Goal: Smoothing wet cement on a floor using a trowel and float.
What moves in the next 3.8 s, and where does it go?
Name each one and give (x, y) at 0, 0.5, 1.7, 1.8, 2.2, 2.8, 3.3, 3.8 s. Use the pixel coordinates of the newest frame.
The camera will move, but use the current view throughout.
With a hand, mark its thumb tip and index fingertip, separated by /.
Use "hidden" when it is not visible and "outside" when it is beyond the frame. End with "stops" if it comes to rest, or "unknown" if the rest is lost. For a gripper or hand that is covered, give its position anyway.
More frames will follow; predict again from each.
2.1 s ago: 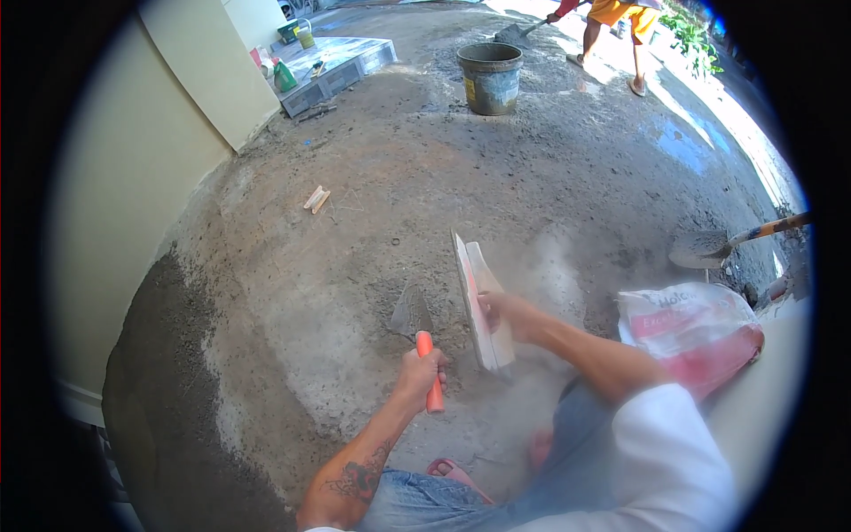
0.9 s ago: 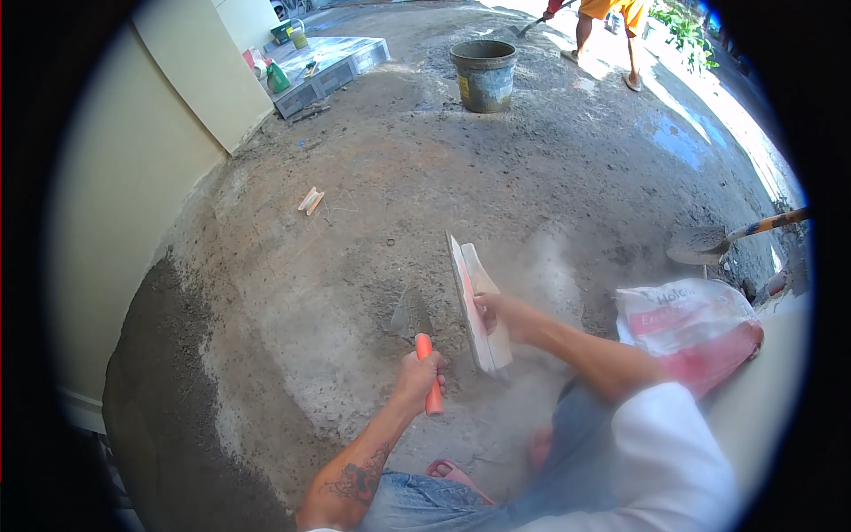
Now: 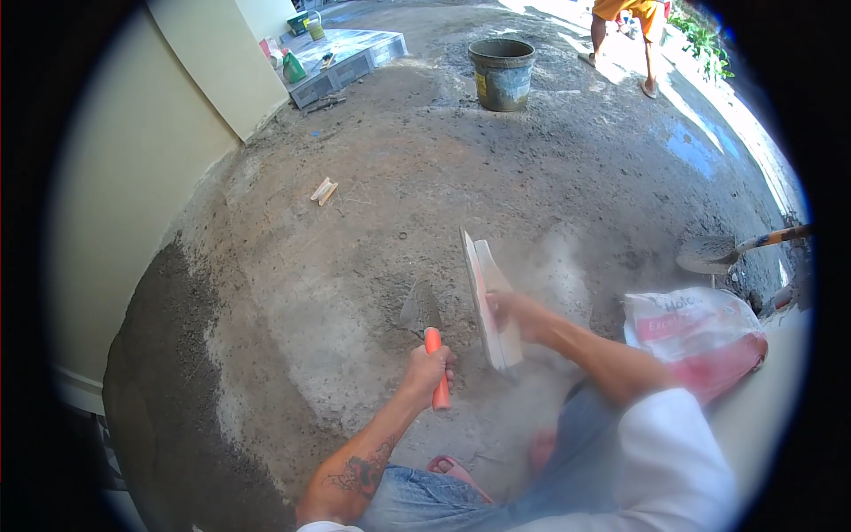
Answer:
rectangular float with wooden handle: (488, 301) (486, 301) (488, 298) (487, 299) (490, 299) (492, 303) (493, 301) (501, 287)
right hand: (489, 297)/(486, 302) (489, 295)/(488, 302) (489, 297)/(486, 302) (488, 296)/(484, 301) (490, 297)/(486, 301) (491, 294)/(488, 300) (493, 291)/(495, 300) (508, 275)/(503, 289)

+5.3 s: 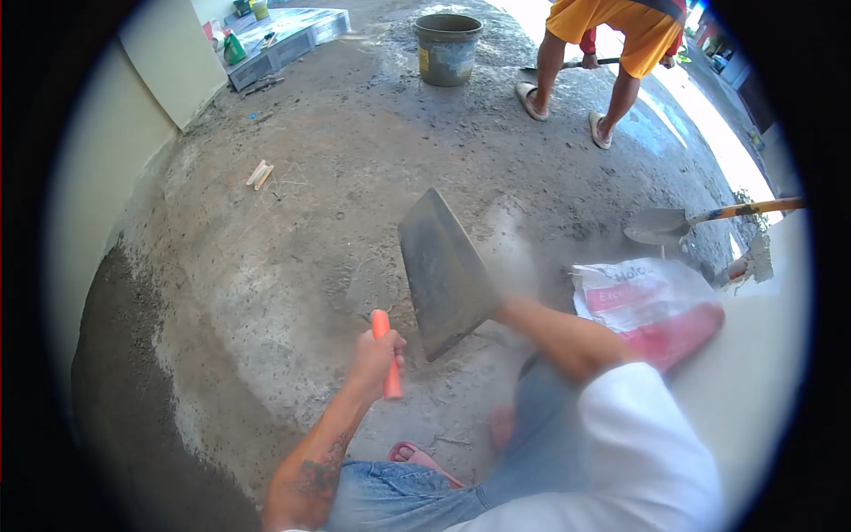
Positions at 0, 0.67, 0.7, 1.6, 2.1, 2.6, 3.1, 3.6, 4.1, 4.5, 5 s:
pointed trowel with orange handle: (380, 319) (387, 323) (385, 321) (371, 299) (356, 305) (356, 293) (361, 290) (368, 292) (373, 302) stops
rectangular float with wooden handle: (445, 274) (455, 272) (454, 271) (461, 238) (446, 244) (437, 289) (446, 282) (446, 273) (466, 285) (454, 287) (457, 284)
left hand: (396, 341)/(397, 345) (407, 342)/(403, 345) (407, 340)/(403, 345) (392, 311)/(392, 312) (378, 315)/(377, 315) (379, 305)/(368, 294) (383, 305)/(373, 300) (397, 306)/(382, 295) (398, 313)/(395, 312) (390, 314)/(381, 303) (386, 318)/(386, 315)
right hand: (655, 366)/(644, 369) (652, 343)/(642, 342) (653, 342)/(642, 341) (473, 243)/(465, 249) (452, 238)/(441, 243) (441, 269)/(434, 280) (443, 268)/(433, 284) (462, 251)/(449, 266) (465, 252)/(451, 271) (461, 257)/(442, 274) (462, 257)/(443, 273)

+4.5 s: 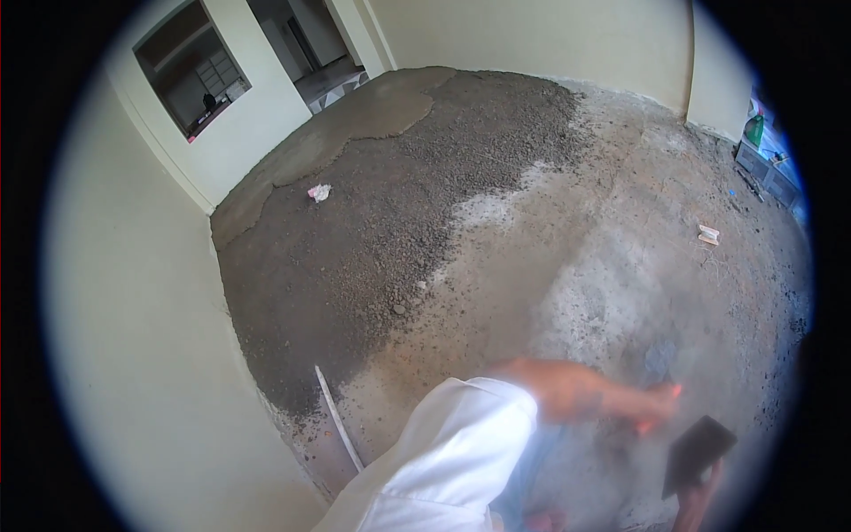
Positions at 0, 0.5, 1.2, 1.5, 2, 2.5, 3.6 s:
pointed trowel with orange handle: (673, 390) (676, 390) (672, 392) (669, 389) (664, 389) (661, 388) (294, 211)
rectangular float with wooden handle: (697, 454) (694, 454) (694, 454) (692, 448) (689, 446) (681, 439) (688, 423)
left hand: (667, 409)/(669, 397) (670, 407)/(668, 405) (669, 411)/(660, 416) (663, 405)/(656, 408) (655, 407)/(651, 409) (651, 407)/(649, 406) (337, 197)/(335, 200)
right hand: (720, 451)/(705, 441) (715, 451)/(702, 441) (712, 456)/(703, 443) (714, 444)/(702, 440) (705, 437)/(694, 437) (698, 427)/(687, 423) (699, 424)/(688, 419)

